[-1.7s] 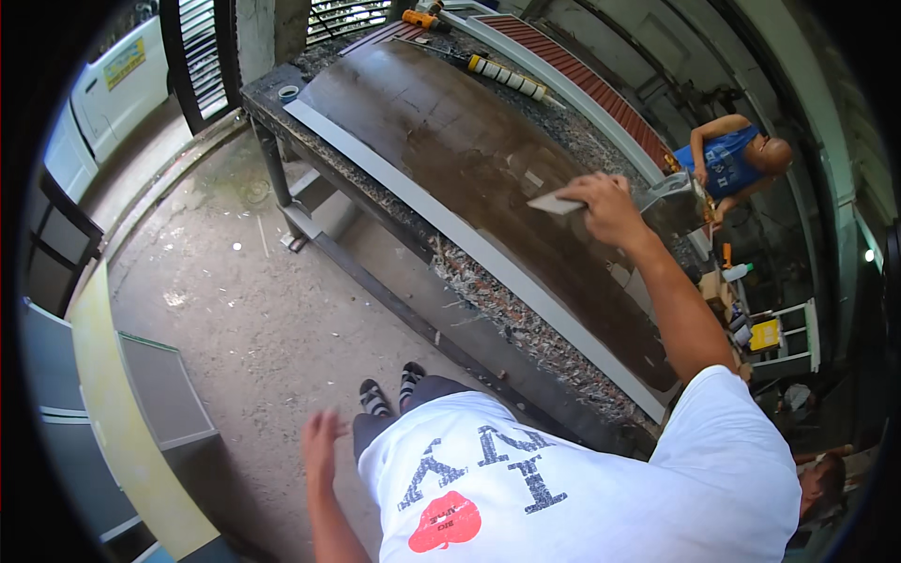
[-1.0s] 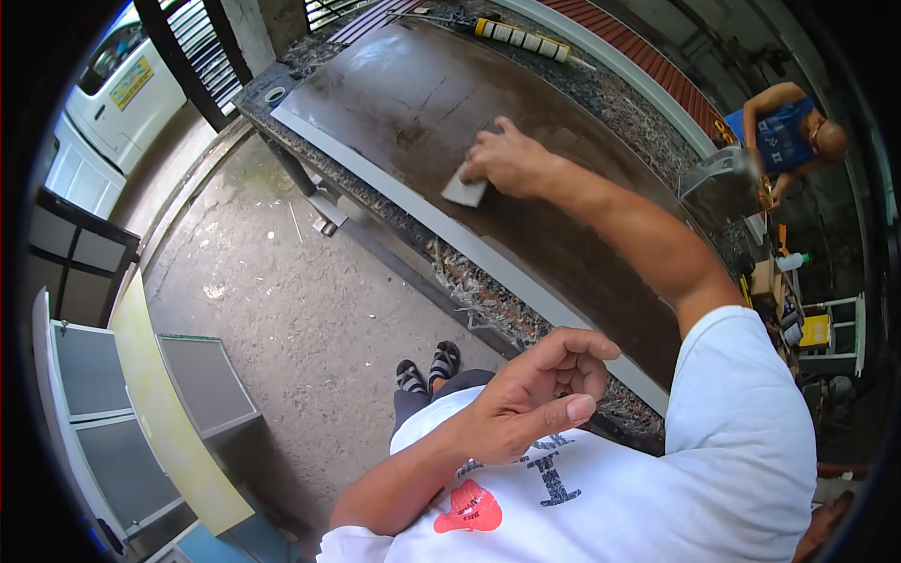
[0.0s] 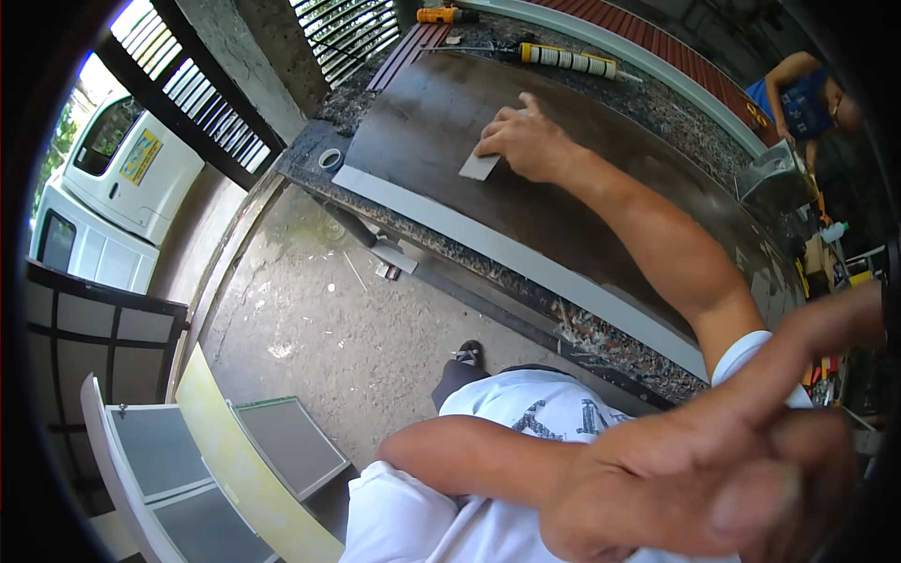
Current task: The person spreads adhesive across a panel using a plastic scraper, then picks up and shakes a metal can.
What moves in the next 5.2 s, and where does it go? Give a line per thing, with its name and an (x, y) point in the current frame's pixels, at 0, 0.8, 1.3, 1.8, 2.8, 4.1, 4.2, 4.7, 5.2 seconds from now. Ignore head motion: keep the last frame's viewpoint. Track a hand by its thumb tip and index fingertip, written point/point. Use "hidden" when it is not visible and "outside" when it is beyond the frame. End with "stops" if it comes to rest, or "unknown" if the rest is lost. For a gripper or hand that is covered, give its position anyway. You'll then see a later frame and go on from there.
light blue plastic scraper: (481, 162) (719, 207) (474, 92) (424, 84) (373, 180) (690, 246) (659, 221) (712, 265) (817, 390)
left hand: (636, 380)/(760, 284) (351, 101)/(362, 117) (345, 92)/(366, 113) (285, 187)/(296, 188) (294, 206)/(301, 207) (560, 244)/(559, 240) (559, 236)/(558, 233) (628, 235)/(628, 226) (696, 192)/(699, 188)
right hand: (493, 150)/(479, 160) (723, 230)/(711, 205) (494, 104)/(484, 98) (438, 84)/(438, 88) (385, 175)/(382, 176) (694, 265)/(693, 269) (674, 253)/(675, 256) (721, 296)/(722, 298) (813, 399)/(813, 398)

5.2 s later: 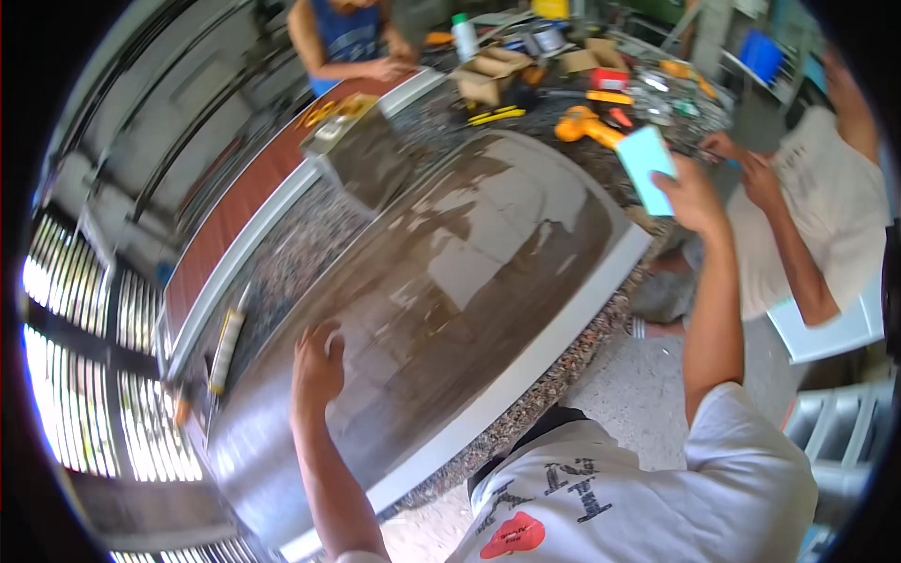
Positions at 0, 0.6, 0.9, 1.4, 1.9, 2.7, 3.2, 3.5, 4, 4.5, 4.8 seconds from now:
light blue plastic scraper: (649, 169) (668, 192) (653, 183) (573, 167) (478, 220) (590, 183) (421, 267) (511, 207) (549, 172) (493, 154) (414, 230)
left hand: (335, 345)/(335, 329) (312, 381)/(327, 359) (324, 402)/(343, 366) (337, 403)/(352, 377) stops
right hand: (658, 182)/(657, 177) (668, 194)/(667, 192) (656, 185)/(653, 183) (572, 162)/(575, 159) (504, 237)/(505, 239) (581, 197)/(580, 195) (460, 290)/(460, 290) (511, 245)/(505, 237) (546, 172)/(550, 175) (500, 160)/(505, 160) (453, 243)/(456, 246)

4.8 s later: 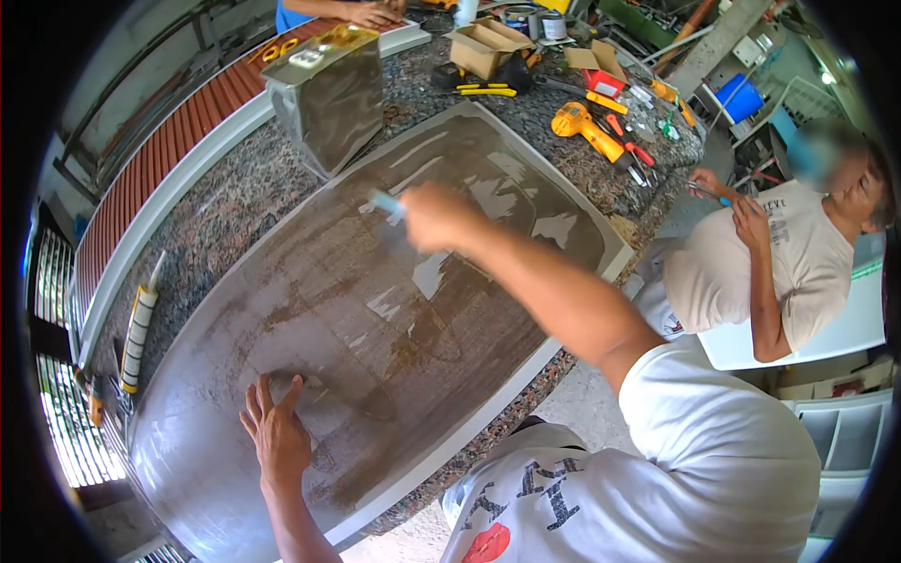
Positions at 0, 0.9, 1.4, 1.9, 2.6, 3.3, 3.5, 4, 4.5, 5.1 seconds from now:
light blue plastic scraper: (389, 204) (357, 367) (539, 210) (600, 259) (698, 284) (733, 292) (751, 292) (765, 326) (761, 325) (755, 310)
rectangular metal adhesive can: (328, 100) (328, 100) (328, 100) (328, 100) (346, 90) outside (563, 18) (615, 68) (571, 44) (550, 28)
left hand: (285, 420)/(298, 384) (288, 414)/(297, 379) (293, 395)/(294, 371) (272, 391)/(263, 388) (312, 136)/(278, 117) outside (526, 23)/(524, 32) (606, 89)/(610, 95) (559, 64)/(568, 67) (537, 43)/(544, 48)
right hand: (435, 227)/(436, 231) (412, 368)/(408, 367) (551, 235)/(550, 229) (613, 278)/(610, 277) (700, 285)/(695, 278) (738, 296)/(735, 294) (755, 300)/(751, 297) (770, 334)/(774, 315) (767, 330)/(772, 312) (762, 316)/(764, 301)

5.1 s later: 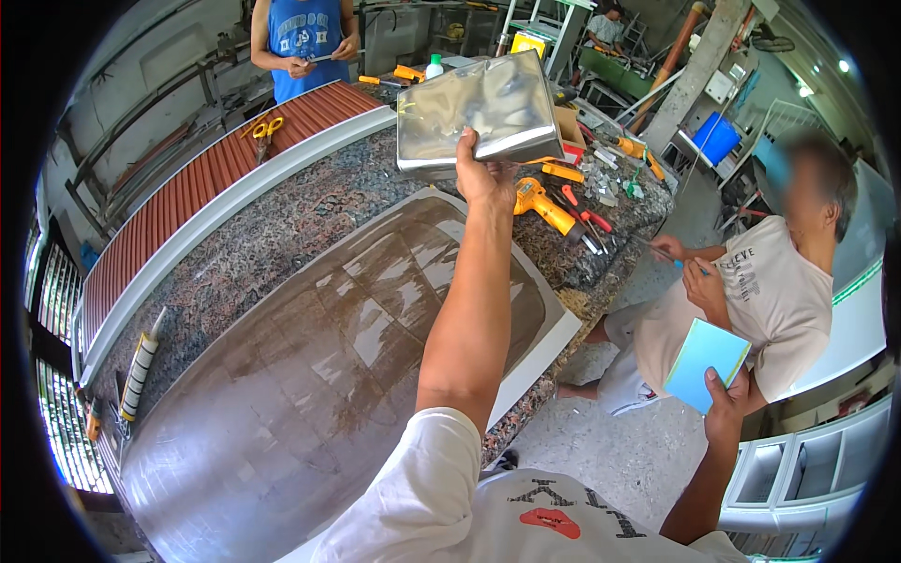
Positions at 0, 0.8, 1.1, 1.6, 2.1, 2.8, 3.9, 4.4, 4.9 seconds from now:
light blue plastic scraper: (707, 366) (713, 381) (716, 388) (726, 397) (731, 394) (731, 381) (713, 358) (710, 350) (706, 346)
rectangular metal adhesive can: (477, 114) (476, 116) (495, 122) (539, 149) (571, 189) (609, 228) (482, 145) (402, 119) (384, 139)
left hand: (463, 133)/(476, 134) (458, 135)/(473, 136) (478, 139)/(493, 140) (522, 173)/(532, 171) (558, 218)/(563, 209) (599, 260)/(608, 247) (464, 173)/(482, 169) (383, 144)/(407, 140) (366, 168)/(391, 156)
right hand: (714, 372)/(718, 355) (719, 385)/(722, 373) (722, 394)/(725, 379) (734, 399)/(731, 391) (738, 399)/(736, 386) (739, 385)/(737, 378) (722, 361)/(719, 359) (719, 355)/(722, 351) (716, 350)/(717, 347)

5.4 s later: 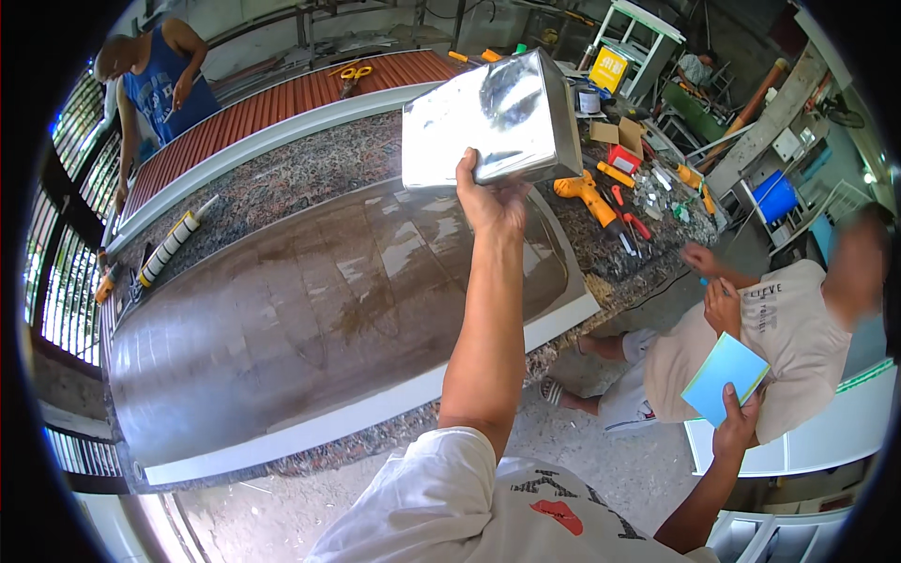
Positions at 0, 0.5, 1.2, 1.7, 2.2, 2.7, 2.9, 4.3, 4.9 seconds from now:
light blue plastic scraper: (725, 380) (735, 403) (733, 391) (717, 370) (699, 351) (708, 362) (713, 374) (731, 410) (746, 401)
rectangular metal adhesive can: (490, 121) (557, 176) (575, 165) (478, 96) (399, 109) (412, 120) (426, 147) (562, 224) (588, 230)
left hand: (465, 155)/(487, 148) (536, 217)/(548, 200) (551, 191)/(573, 189) (453, 121)/(479, 120) (382, 129)/(405, 126) (393, 162)/(418, 146) (410, 188)/(434, 173) (538, 251)/(520, 234) (575, 281)/(577, 266)
right hand: (732, 386)/(733, 380) (740, 409)/(741, 402) (741, 399)/(737, 394) (725, 379)/(728, 374) (704, 360)/(706, 353) (714, 372)/(715, 361) (722, 381)/(720, 371) (737, 418)/(736, 405) (752, 405)/(752, 397)

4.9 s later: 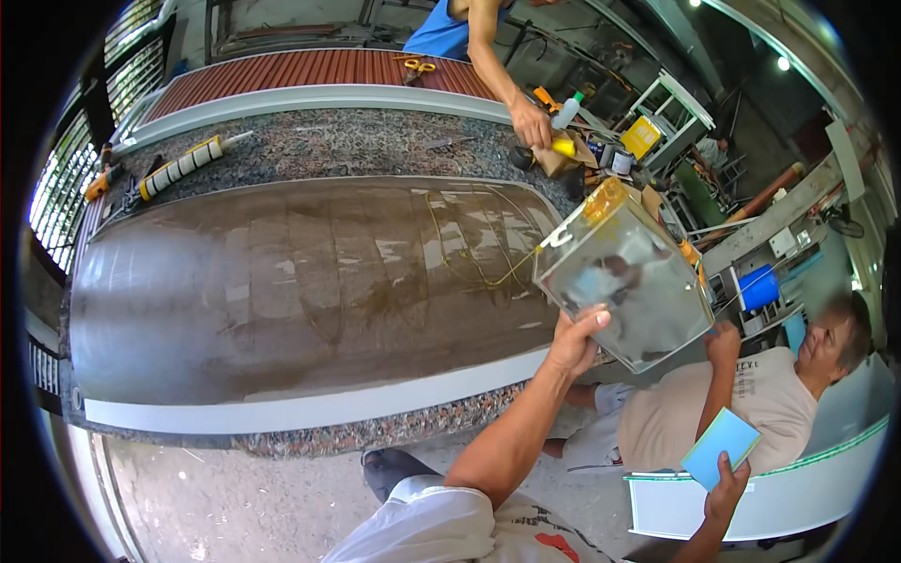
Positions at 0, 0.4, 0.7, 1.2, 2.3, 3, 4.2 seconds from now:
light blue plastic scraper: (721, 449) (721, 447) (718, 452) (720, 446) (721, 477) (724, 469) (729, 457)
rectangular metal adhesive can: (622, 274) (630, 275) (621, 261) (589, 289) (755, 166) (769, 92) (707, 105)
left hand: (601, 316)/(603, 304) (615, 324)/(612, 302) (606, 315)/(603, 301) (572, 328)/(571, 326) (738, 201)/(718, 150) (765, 94)/(730, 44) (693, 130)/(660, 89)
right hand: (727, 452)/(726, 447) (727, 451)/(729, 447) (726, 455)/(726, 453) (727, 447)/(727, 444) (727, 481)/(731, 476) (732, 474)/(732, 470) (736, 463)/(738, 457)

